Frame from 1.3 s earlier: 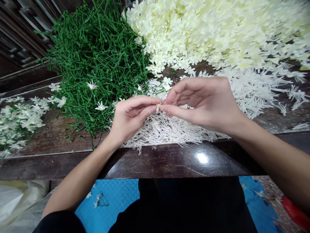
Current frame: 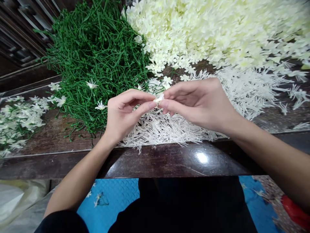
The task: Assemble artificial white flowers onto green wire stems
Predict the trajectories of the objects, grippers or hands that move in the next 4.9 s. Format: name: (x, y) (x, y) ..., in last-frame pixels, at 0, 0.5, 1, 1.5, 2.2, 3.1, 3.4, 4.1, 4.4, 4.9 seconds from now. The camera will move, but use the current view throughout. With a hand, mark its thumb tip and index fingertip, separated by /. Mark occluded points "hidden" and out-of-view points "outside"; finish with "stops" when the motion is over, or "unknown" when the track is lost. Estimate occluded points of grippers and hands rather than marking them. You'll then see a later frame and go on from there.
white artificial flower: (159, 99) (165, 95) (164, 97) (171, 85) (165, 95) (165, 99) (182, 80) (160, 111) (161, 113) (160, 116)
green branched wire stem: hidden (151, 90) (147, 93) (150, 87) (154, 93) (155, 105) (152, 99) (157, 103) (165, 126) (170, 124)
left hand: (158, 103)/(156, 99) (136, 102)/(149, 88) (140, 104)/(152, 99) (151, 100)/(152, 96) (150, 98)/(147, 93) (151, 97)/(141, 93) (153, 100)/(145, 93) (158, 104)/(151, 99) (163, 109)/(159, 100) (159, 107)/(157, 109)
right hand: (156, 110)/(159, 109) (161, 101)/(167, 101) (161, 103)/(164, 103) (168, 90)/(174, 89) (164, 104)/(169, 102) (162, 111)/(166, 109) (174, 93)/(181, 91) (162, 113)/(160, 118) (162, 118)/(164, 119) (160, 123)/(162, 121)

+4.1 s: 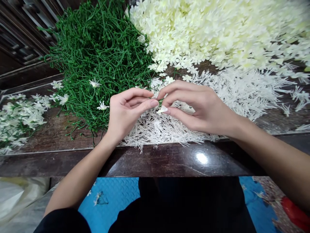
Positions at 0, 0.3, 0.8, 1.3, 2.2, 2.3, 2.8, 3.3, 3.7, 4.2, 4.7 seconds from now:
white artificial flower: (163, 110) (164, 112) (163, 114) (166, 123) (171, 134) (174, 127) (189, 128) (174, 136) (168, 125) (175, 124) (181, 132)
green branched wire stem: (160, 102) (168, 125) (173, 123) (176, 133) (161, 120) (163, 115) (168, 124) (162, 120) (164, 119) (164, 114) (161, 117)
left hand: (162, 103)/(154, 98) (166, 108)/(162, 99) (162, 106)/(160, 108) (163, 110)/(164, 115) (171, 123)/(156, 132) (167, 109)/(160, 129) (172, 132)/(161, 139) (175, 130)/(157, 137) (172, 120)/(157, 131) (169, 98)/(154, 126) unknown
right hand: (165, 112)/(163, 117) (166, 117)/(167, 118) (163, 122)/(166, 120) (167, 127)/(167, 132) (167, 138)/(172, 137) (169, 135)/(175, 134) (186, 137)/(186, 139) (178, 143)/(175, 142) (168, 132)/(178, 135) (168, 129)/(173, 129) (169, 134)/(179, 135)

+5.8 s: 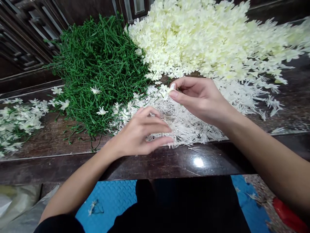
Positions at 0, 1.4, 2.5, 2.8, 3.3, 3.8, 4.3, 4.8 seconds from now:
white artificial flower: (170, 90) (162, 103) (159, 112) (159, 113) (158, 115) (140, 90) (137, 89) (142, 95)
green branched wire stem: hidden (154, 104) (155, 115) (155, 117) (153, 120) (142, 107) (137, 104) (140, 107)
white artificial flower: hidden hidden hidden hidden hidden (153, 107) (153, 107) (155, 114)
left hand: (170, 138)/(172, 134) (153, 110)/(154, 107) (151, 112)/(155, 117) (153, 113)/(155, 119) (151, 116)/(156, 120) (141, 96)/(142, 97) (151, 110)/(145, 99) (152, 110)/(145, 105)
right hand: (168, 99)/(170, 98) (166, 106)/(164, 110) (163, 112)/(159, 122) (162, 114)/(159, 123) (160, 118)/(158, 126) (174, 88)/(176, 86) (159, 115)/(154, 116) (163, 109)/(154, 111)

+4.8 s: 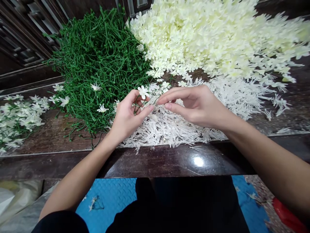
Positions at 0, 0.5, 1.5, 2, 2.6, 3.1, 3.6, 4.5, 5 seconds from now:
white artificial flower: (143, 92) (154, 105) (128, 90) (140, 95) (142, 100) (142, 102) (143, 101) (142, 90) (147, 103)
green branched wire stem: (141, 104) (145, 115) (132, 103) (139, 109) (139, 111) (139, 112) (140, 110) (139, 101) (137, 109)
white artificial flower: (156, 112) (158, 118) (148, 99) (159, 104) (161, 107) (159, 108) (159, 107) (163, 104) (165, 99)
left hand: (154, 108)/(147, 102) (163, 124)/(153, 117) (149, 98)/(143, 103) (158, 106)/(158, 103) (162, 112)/(159, 106) (161, 113)/(158, 108) (158, 110)/(160, 107) (156, 103)/(148, 100) (157, 107)/(154, 111)
right hand: (165, 107)/(156, 109) (164, 112)/(159, 112) (164, 105)/(162, 108) (165, 104)/(166, 106) (161, 107)/(167, 107) (163, 109)/(166, 109) (162, 110)/(167, 109) (162, 108)/(165, 112) (164, 109)/(167, 106)

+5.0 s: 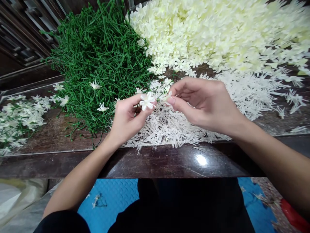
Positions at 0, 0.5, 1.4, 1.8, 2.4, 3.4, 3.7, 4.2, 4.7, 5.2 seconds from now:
white artificial flower: (147, 101) (153, 108) (156, 115) (156, 115) (105, 61) (103, 69) stops
green branched wire stem: (138, 107) (145, 108) hidden hidden (107, 73) hidden hidden hidden hidden hidden
white artificial flower: (168, 97) (165, 102) (165, 109) (165, 110) (115, 70) (111, 76) stops
green branched wire stem: hidden hidden hidden hidden (152, 99) (158, 98) (157, 103) (152, 100) (148, 104) (153, 98)
left hand: (159, 106)/(156, 109) (153, 109)/(160, 110) (154, 112)/(160, 114) (153, 113)/(163, 116) (112, 86)/(113, 70) (158, 103)/(158, 93) (161, 103)/(158, 98) (155, 104)/(154, 95) (155, 107)/(157, 98) (148, 101)/(153, 95)
right hand: (166, 108)/(170, 105) (165, 110)/(164, 113) (167, 113)/(163, 118) (168, 113)/(164, 117) (173, 93)/(170, 93) (166, 106)/(162, 97) (167, 113)/(159, 105) (201, 61)/(203, 53) (176, 13)/(182, 26) (185, 87)/(183, 82)

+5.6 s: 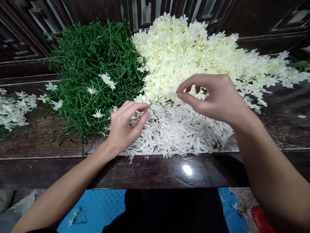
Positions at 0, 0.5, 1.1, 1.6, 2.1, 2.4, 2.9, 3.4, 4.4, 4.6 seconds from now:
green branched wire stem: (152, 111) (154, 116) (146, 122) hidden hidden hidden hidden hidden (154, 125) (153, 123)
white artificial flower: hidden (151, 111) (150, 115) (151, 114) (153, 114) (153, 117) (152, 112) (154, 114) (157, 113) (158, 112)
left hand: (148, 113)/(152, 110) (155, 119)/(151, 109) (154, 115)/(150, 114) (153, 117)/(150, 113) (152, 117)/(154, 112) (154, 118)/(154, 113) (152, 114)/(149, 109) (152, 116)/(150, 111) (145, 114)/(149, 114) (150, 116)/(150, 114)
right hand: (178, 96)/(174, 98) (163, 122)/(158, 121) (161, 116)/(163, 118) (157, 119)/(159, 116) (158, 113)/(157, 115) (154, 119)/(156, 119) (153, 120)/(154, 111) (152, 122)/(155, 124) (153, 120)/(156, 119) (154, 118)/(157, 117)

